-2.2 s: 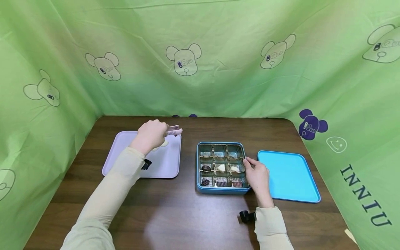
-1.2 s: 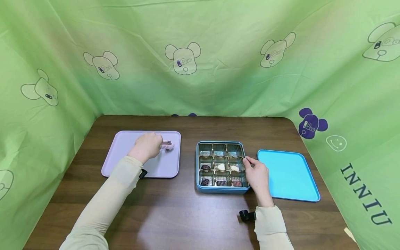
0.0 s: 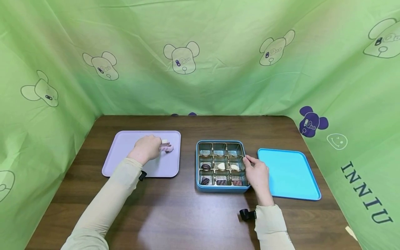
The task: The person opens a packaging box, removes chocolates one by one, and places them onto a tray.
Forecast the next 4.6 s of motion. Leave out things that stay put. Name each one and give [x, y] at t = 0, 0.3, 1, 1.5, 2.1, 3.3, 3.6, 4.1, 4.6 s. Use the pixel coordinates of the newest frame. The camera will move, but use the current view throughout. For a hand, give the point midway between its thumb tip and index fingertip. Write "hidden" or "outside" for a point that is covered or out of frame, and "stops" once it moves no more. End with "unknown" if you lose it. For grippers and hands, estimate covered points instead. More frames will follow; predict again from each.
pink tongs: [165, 147] [165, 146] [170, 138] [178, 137] [193, 145] [202, 163] [204, 164] [205, 165] [206, 167]
left hand: [168, 149] [168, 148] [172, 143] [183, 142] [196, 148] [203, 164] [206, 163] [210, 163] [212, 164]

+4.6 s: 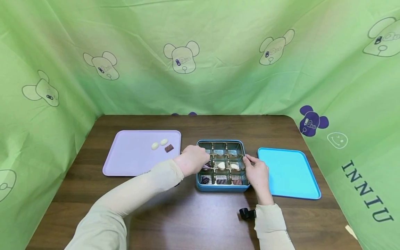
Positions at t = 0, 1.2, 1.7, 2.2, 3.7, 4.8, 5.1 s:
pink tongs: [206, 166] [205, 166] [204, 165] [203, 163] [198, 153] [178, 144] [167, 146]
round dark chocolate: [209, 165] [209, 164] [208, 163] [206, 160] [202, 152] [184, 143] [173, 144]
left hand: [212, 164] [211, 163] [210, 162] [206, 160] [198, 155] [181, 148] [171, 149]

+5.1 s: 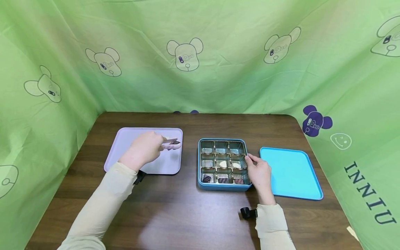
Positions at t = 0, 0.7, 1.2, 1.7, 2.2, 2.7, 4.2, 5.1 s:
pink tongs: [169, 144] [155, 147] [155, 149] [157, 147] [162, 136] [192, 148] [223, 164] [225, 165]
round dark chocolate: [176, 142] [160, 147] stops
left hand: [173, 147] [158, 149] [159, 149] [160, 148] [167, 139] [197, 149] [226, 163] [232, 163]

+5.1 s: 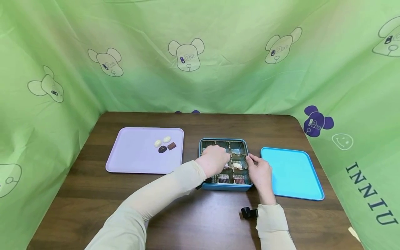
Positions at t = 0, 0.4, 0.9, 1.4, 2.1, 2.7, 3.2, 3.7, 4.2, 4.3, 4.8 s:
pink tongs: [226, 165] [226, 165] [226, 164] [225, 164] [225, 160] [216, 148] [199, 145] [176, 143] [162, 148] [162, 148] [166, 153]
heart-shaped white chocolate: hidden hidden hidden hidden [227, 157] [221, 148] [205, 144] [183, 141] [169, 146] [169, 147] [172, 153]
left hand: [233, 163] [233, 163] [233, 163] [232, 162] [228, 160] [217, 151] [200, 149] [180, 148] [167, 151] [167, 152] [169, 156]

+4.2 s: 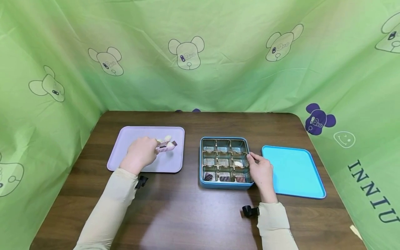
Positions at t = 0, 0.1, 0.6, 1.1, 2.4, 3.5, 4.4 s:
pink tongs: [162, 147] [163, 147] [167, 152] [167, 152] [214, 146] [239, 162] [242, 165]
left hand: [167, 150] [168, 151] [170, 155] [171, 154] [219, 147] [246, 157] [254, 160]

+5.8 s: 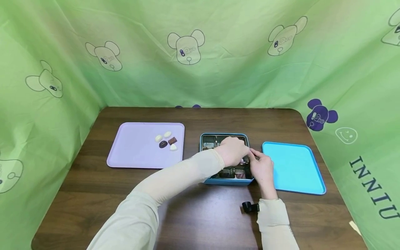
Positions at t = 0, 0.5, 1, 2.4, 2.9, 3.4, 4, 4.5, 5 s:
pink tongs: [242, 161] [242, 161] [242, 160] [214, 142] [190, 139] [170, 143] [156, 149] stops
ridged white chocolate: hidden hidden hidden [219, 143] [197, 140] [177, 143] [164, 149] stops
left hand: [255, 157] [253, 157] [250, 156] [214, 146] [192, 144] [175, 148] [162, 152] stops

